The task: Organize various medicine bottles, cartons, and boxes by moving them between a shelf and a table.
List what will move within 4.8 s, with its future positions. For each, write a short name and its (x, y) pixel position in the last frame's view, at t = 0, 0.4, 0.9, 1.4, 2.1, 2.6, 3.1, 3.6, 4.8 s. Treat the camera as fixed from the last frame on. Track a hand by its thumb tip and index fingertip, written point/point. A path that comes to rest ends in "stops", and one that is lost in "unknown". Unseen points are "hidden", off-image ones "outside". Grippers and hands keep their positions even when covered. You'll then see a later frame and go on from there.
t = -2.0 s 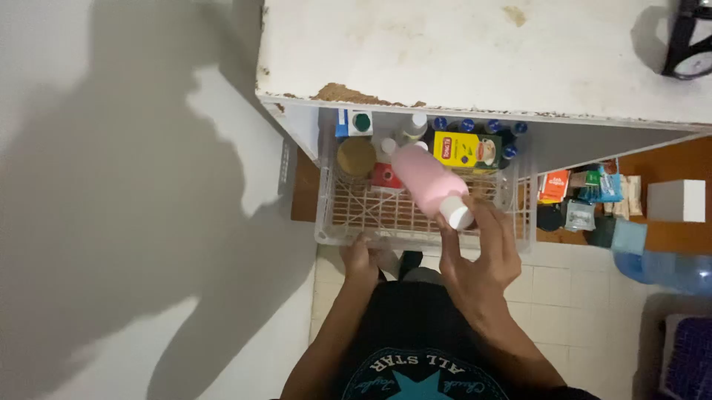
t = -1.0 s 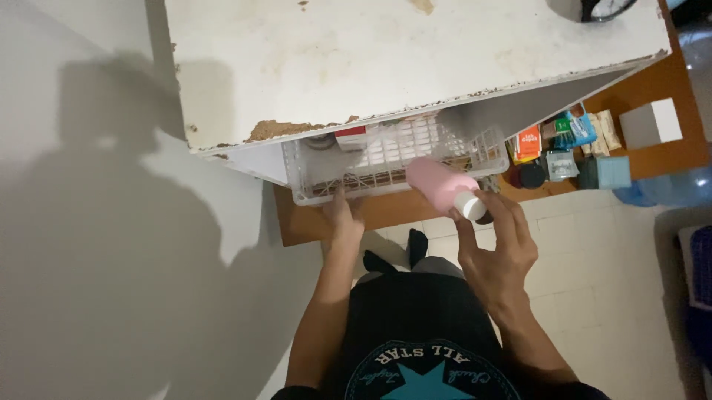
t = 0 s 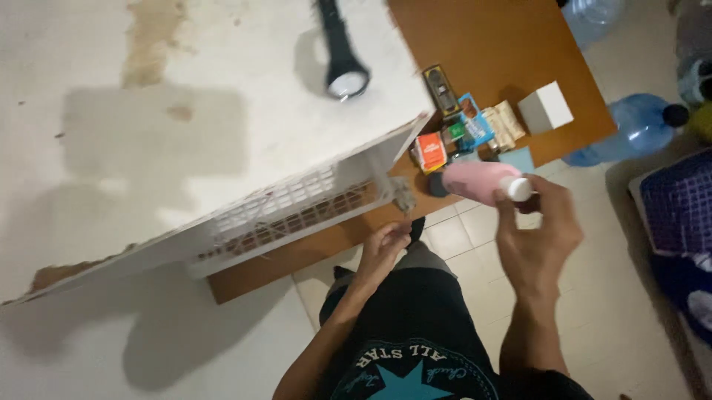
pink bottle with white cap: (484, 182) (429, 140) (404, 137) (400, 139) hidden hidden hidden hidden hidden
white plastic basket: (291, 217) (291, 217) (291, 217) (291, 217) (291, 217) (298, 195) (289, 201) (298, 222) (284, 204)
jar with gold lid: (112, 260) (112, 260) (112, 260) (112, 260) (112, 260) (112, 260) (112, 260) (139, 259) (225, 272)
left hand: (407, 236)/(410, 225) (437, 196)/(405, 173) (425, 175)/(400, 157) (420, 169)/(401, 147) (308, 247)/(323, 252) (238, 240)/(255, 235) (244, 248)/(250, 243) (261, 284)/(274, 281) (230, 242)/(233, 234)
right hand: (499, 193)/(524, 184) (448, 145)/(451, 125) (415, 143)/(413, 125) (406, 143)/(403, 129) (413, 181)/(404, 163) (243, 271)/(229, 256) (210, 255)/(205, 239) (174, 267)/(180, 223) (252, 275)/(268, 241)

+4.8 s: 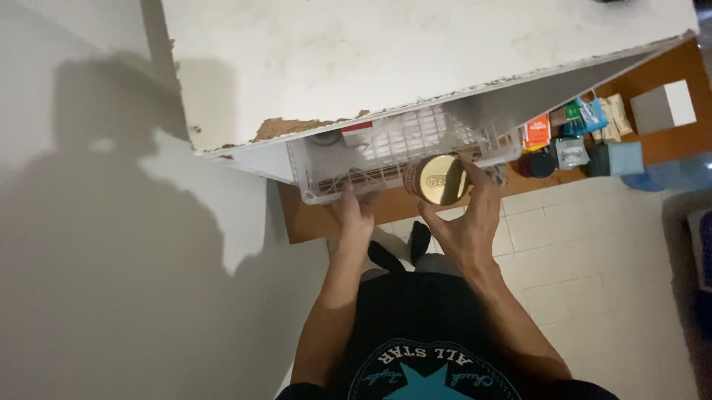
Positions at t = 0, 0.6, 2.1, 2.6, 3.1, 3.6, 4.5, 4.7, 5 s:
white plastic basket: (406, 153) (411, 153) (411, 153) (411, 153) (411, 153) (395, 124) (416, 160) (420, 166) (419, 169)
jar with gold lid: (438, 180) (528, 217) (535, 136) (530, 140) (521, 134) stops
left hand: (348, 183)/(348, 177) (381, 206)/(380, 198) (537, 173)/(513, 144) (527, 178)/(511, 144) (476, 208)/(469, 200) (350, 153)/(356, 151) (381, 221)/(383, 214) (386, 234)/(389, 236) (392, 237)/(395, 244)
right hand: (423, 201)/(466, 161) (509, 237)/(554, 201) (531, 150)/(557, 114) (526, 152)/(553, 116) (554, 174)/(570, 152) (409, 192)/(409, 173) (326, 176)/(340, 146) (315, 177)/(340, 135) (309, 167)/(337, 133)

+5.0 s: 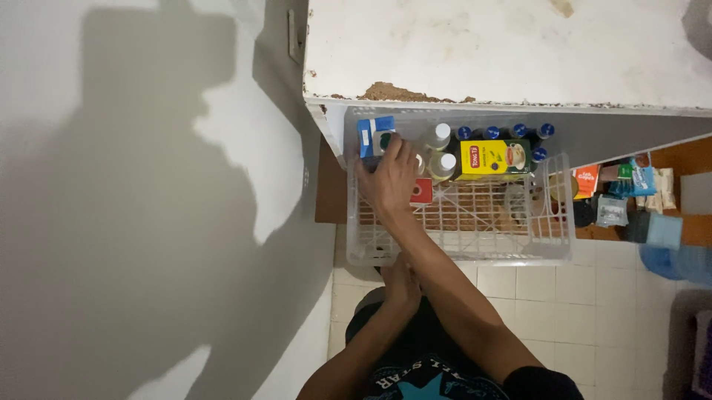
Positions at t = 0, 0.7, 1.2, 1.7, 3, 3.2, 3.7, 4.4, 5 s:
white plastic basket: (458, 194) (460, 191) (452, 184) (439, 168) (504, 171) stops
blue juice carton with green cap: (376, 138) (395, 164) (422, 214) (476, 225) outside outside (699, 122) (671, 120) (661, 122)
left hand: (410, 251)/(410, 258) (417, 233)/(401, 219) (407, 218)/(412, 211) (395, 187)/(395, 179) (681, 271)/(703, 232) outside outside/(705, 123) outside (663, 215)/(655, 203)
right hand: (357, 159)/(395, 136) (374, 203)/(420, 177) (401, 263)/(461, 253) (438, 264)/(511, 272) outside outside outside outside outside

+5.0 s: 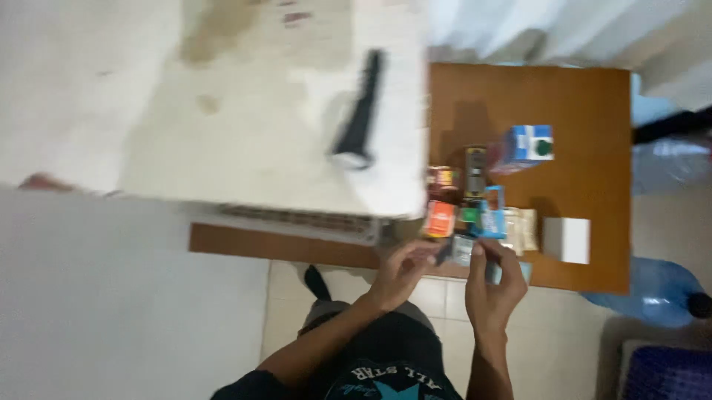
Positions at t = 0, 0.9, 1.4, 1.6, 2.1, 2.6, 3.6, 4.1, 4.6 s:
white plastic basket: (291, 222) (286, 196) (283, 223) (282, 231) (295, 225) (294, 208) (289, 219) stops
red and white box: (92, 225) (92, 225) (92, 225) (113, 246) (113, 290) (101, 321) (365, 340) (565, 230) (545, 184)
left hand: (436, 263)/(439, 248) (237, 209)/(248, 209) (234, 251)/(245, 247) (237, 271)/(244, 258) (239, 261)/(248, 256) (236, 226)/(244, 224) (289, 275)/(305, 268) (529, 250)/(530, 225) (529, 189)/(517, 177)
right hand: (478, 247)/(483, 241) (203, 243)/(206, 229) (206, 232)/(201, 202) (220, 239)/(208, 206) (211, 272)/(205, 245) (212, 309)/(207, 287) (369, 348)/(402, 335) (548, 247)/(590, 233) (540, 192)/(566, 175)

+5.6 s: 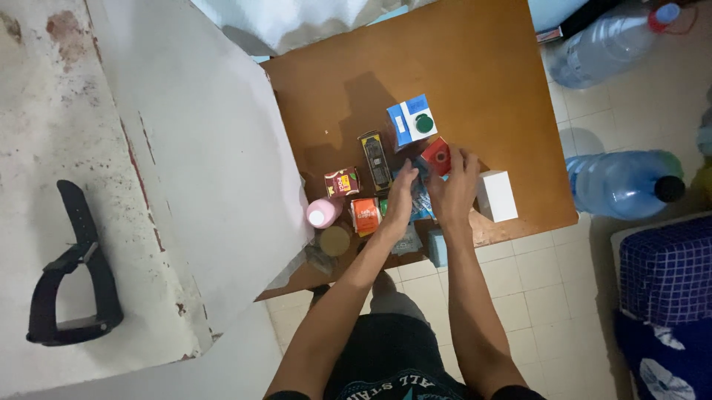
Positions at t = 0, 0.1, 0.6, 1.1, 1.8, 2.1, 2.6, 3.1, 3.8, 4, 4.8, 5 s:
white plastic basket: (199, 270) (199, 270) (199, 270) (199, 270) (213, 239) (226, 237) (251, 245) (234, 267) (238, 262) (243, 248) (234, 220) (223, 223)
bunch of blue sachets: (419, 198) (421, 198) (433, 188) stops
left hand: (413, 171)/(407, 160) (411, 172)/(405, 160) (402, 192)/(399, 173) (287, 305)/(298, 293) (136, 277)/(157, 274) (163, 277)/(172, 272) (193, 303)/(199, 304) (168, 345)/(176, 332) (162, 331)/(168, 322) (173, 318)/(176, 310) (155, 275)/(163, 269) (131, 293)/(154, 283)
right hand: (434, 168)/(451, 144) (433, 168)/(452, 145) (455, 202)/(463, 173) (304, 326)/(297, 318) (114, 364)/(104, 353) (115, 359)/(101, 348) (120, 337)/(113, 328) (101, 329)/(72, 300) (100, 344)/(81, 317) (76, 362)/(68, 327) outside/(159, 398) (222, 393)/(235, 372)

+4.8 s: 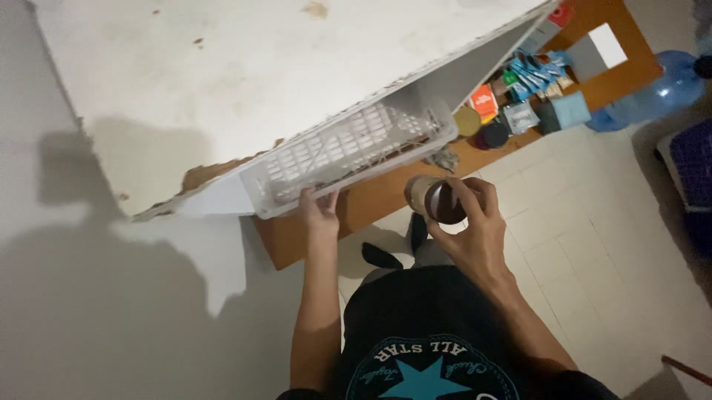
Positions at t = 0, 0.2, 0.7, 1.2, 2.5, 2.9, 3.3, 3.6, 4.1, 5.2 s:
white plastic basket: (347, 153) (345, 150) (342, 156) (342, 156) (342, 156) (342, 156) (342, 156) (346, 153) (363, 169) (355, 164)
jar with dark brown lid: (436, 199) (475, 192) (499, 159) (488, 148) (479, 150) (470, 145) stops
small clear bottle with white cap: (241, 168) (241, 168) (241, 168) (241, 168) (241, 168) (241, 168) (241, 168) (241, 168) (241, 168) (285, 173)
left hand: (310, 186)/(313, 184) (312, 185)/(315, 189) (401, 187)/(400, 183) (475, 176)/(466, 147) (479, 164)/(462, 147) (437, 181)/(427, 175) (295, 179)/(302, 188) (305, 185)/(309, 186) (321, 218)/(329, 214) (319, 202)/(318, 200)
right hand: (429, 219)/(448, 178) (468, 208)/(488, 170) (497, 170)/(511, 137) (493, 161)/(500, 126) (488, 158)/(494, 124) (491, 158)/(504, 124) (405, 181)/(403, 170) (330, 194)/(330, 180) (281, 174)/(291, 146) (326, 181)/(333, 161)

